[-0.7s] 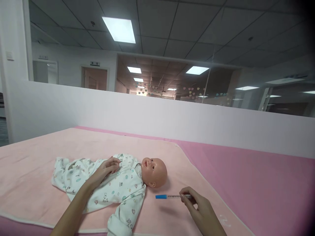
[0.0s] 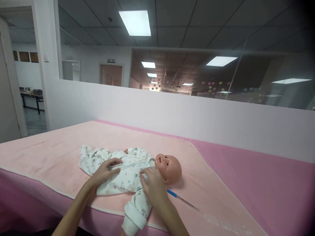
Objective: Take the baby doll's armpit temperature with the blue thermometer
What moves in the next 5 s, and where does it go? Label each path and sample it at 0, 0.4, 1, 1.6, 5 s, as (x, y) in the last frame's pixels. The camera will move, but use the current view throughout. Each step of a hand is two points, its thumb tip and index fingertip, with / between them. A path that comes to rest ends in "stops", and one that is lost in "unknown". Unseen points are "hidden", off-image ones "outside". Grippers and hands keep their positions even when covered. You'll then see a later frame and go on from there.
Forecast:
blue-tipped thermometer: (182, 200) (182, 200) (182, 200) (182, 200) (193, 193)
white patterned baby onesie: (121, 176) (122, 173) (124, 175) (124, 175) (114, 180)
left hand: (120, 168)/(123, 163) (119, 169)/(123, 162) (123, 167)/(125, 162) (123, 166)/(124, 162) (138, 179)/(139, 161)
right hand: (144, 174)/(140, 175) (121, 168)/(121, 166) (125, 163)/(125, 165) (125, 163)/(124, 164) (200, 182)/(199, 186)

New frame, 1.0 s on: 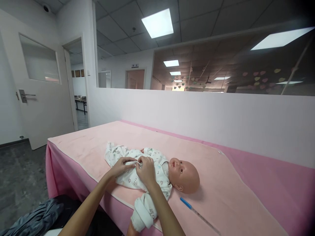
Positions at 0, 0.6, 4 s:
blue-tipped thermometer: (199, 215) (199, 215) (212, 212)
white patterned baby onesie: (138, 173) (138, 174) (130, 176)
left hand: (136, 165)/(139, 161) (136, 164)/(138, 161) (150, 180)/(151, 162)
right hand: (139, 162)/(138, 164) (138, 162)/(138, 163) (222, 201)/(221, 205)

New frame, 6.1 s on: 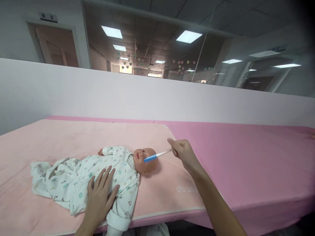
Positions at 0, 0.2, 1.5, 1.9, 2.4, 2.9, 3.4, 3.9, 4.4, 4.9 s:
blue-tipped thermometer: (158, 155) (162, 182) (159, 182) stops
left hand: (117, 185)/(116, 169) (117, 184)/(116, 168) (121, 164)/(125, 165) (121, 164)/(126, 162) (122, 164)/(125, 162) (122, 166)/(126, 163) (121, 167)/(124, 165) (111, 174)/(113, 171) (108, 168)/(107, 163) (110, 166)/(108, 161)
right hand: (167, 140)/(179, 155) (169, 159)/(175, 174) (126, 167)/(123, 168) (125, 166)/(123, 165) (126, 167)/(123, 165) (127, 165)/(125, 161) (126, 165)/(124, 165) (126, 167)/(126, 164) (114, 170)/(110, 168) (114, 170)/(111, 167)

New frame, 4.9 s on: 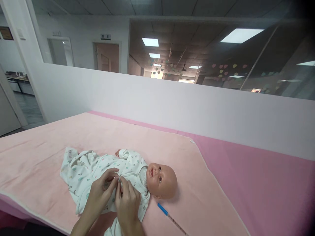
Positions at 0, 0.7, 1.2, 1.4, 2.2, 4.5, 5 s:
blue-tipped thermometer: (173, 220) (173, 220) (173, 220) (173, 220) (173, 220) (158, 176) hidden
left hand: (119, 176)/(118, 168) (118, 181)/(123, 176) (115, 188)/(123, 181) (111, 185)/(114, 177) (103, 183)/(107, 173) (130, 156)/(129, 163) (128, 161)/(129, 167)
right hand: (122, 182)/(120, 177) (124, 184)/(119, 183) (125, 183)/(121, 184) (123, 183)/(121, 187) (109, 183)/(103, 182) (170, 183)/(166, 180) (142, 164)/(139, 167)

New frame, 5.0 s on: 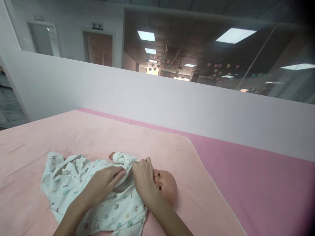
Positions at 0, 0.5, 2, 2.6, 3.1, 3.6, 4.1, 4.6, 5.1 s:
left hand: (123, 170)/(124, 175) (124, 157)/(131, 155) (119, 167)/(126, 162) stops
right hand: (139, 170)/(136, 174) (139, 167)/(134, 174) (153, 165)/(148, 165) (154, 162)/(149, 160) (153, 164)/(148, 164) (152, 167)/(149, 168) (153, 168)/(150, 170) stops

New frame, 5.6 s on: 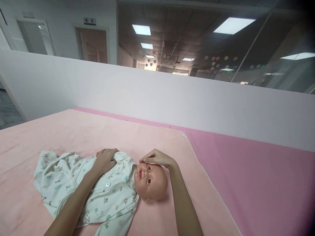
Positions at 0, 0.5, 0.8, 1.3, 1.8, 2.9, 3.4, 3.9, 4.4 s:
blue-tipped thermometer: hidden hidden hidden hidden (139, 167) (153, 222) stops
white patterned baby onesie: (93, 189) (93, 189) (93, 188) (93, 189) (82, 199) (72, 197) (79, 192) (77, 196) (76, 197)
left hand: (113, 159)/(119, 154) (127, 181)/(131, 173) (125, 166)/(126, 160) (122, 157)/(123, 153) (117, 182)/(122, 177) (118, 174)/(124, 168) (126, 180)/(129, 177) (123, 184)/(127, 180) (120, 193)/(127, 187)
right hand: (143, 161)/(140, 161) (143, 153)/(141, 154) (138, 161)/(137, 166) (132, 161)/(131, 165) (161, 173)/(154, 171) (120, 187)/(120, 176) (127, 187)/(124, 181) (126, 188)/(124, 178) (125, 186)/(121, 183)

